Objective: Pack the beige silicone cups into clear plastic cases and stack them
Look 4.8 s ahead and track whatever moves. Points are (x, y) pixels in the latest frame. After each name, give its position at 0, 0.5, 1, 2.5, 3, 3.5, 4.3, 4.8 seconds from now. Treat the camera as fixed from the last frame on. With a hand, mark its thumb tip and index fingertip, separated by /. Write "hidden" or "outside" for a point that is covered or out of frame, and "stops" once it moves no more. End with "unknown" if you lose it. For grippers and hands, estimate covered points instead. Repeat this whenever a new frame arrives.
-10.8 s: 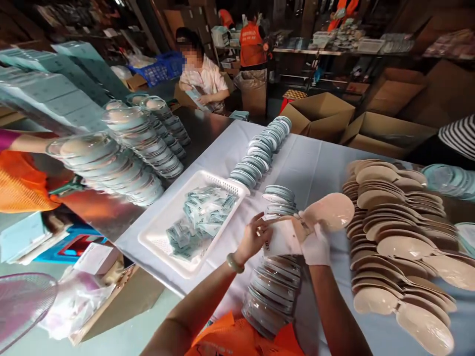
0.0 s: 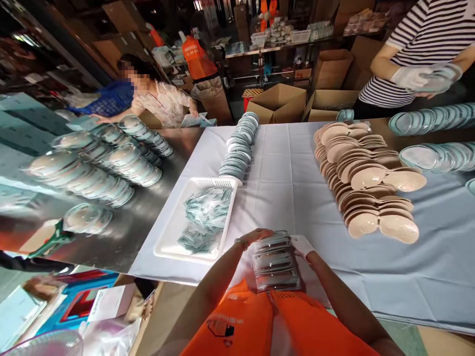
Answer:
stack of packed clear plastic cases: (275, 262) (275, 262) (274, 262) (273, 270) (281, 266) (277, 263) (278, 251) (276, 252)

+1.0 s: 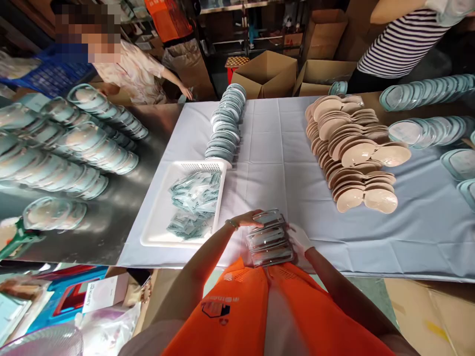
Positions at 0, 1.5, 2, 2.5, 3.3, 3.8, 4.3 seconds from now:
stack of packed clear plastic cases: (269, 239) (269, 246) (276, 241) (272, 239) (272, 229) stops
left hand: (266, 228)/(268, 217) (265, 241)/(268, 222) (270, 270)/(275, 236) (278, 271)/(278, 241) (289, 266)/(282, 246) (275, 270)/(270, 250) (280, 264)/(272, 248)

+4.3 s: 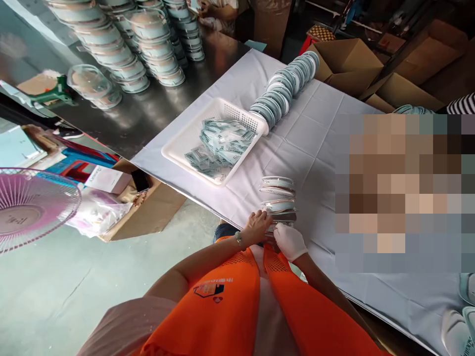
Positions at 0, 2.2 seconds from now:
stack of packed clear plastic cases: (278, 205) (124, 70)
left hand: (269, 237)/(269, 222) (155, 87)/(154, 91)
right hand: (277, 228)/(276, 231) (138, 77)/(133, 72)

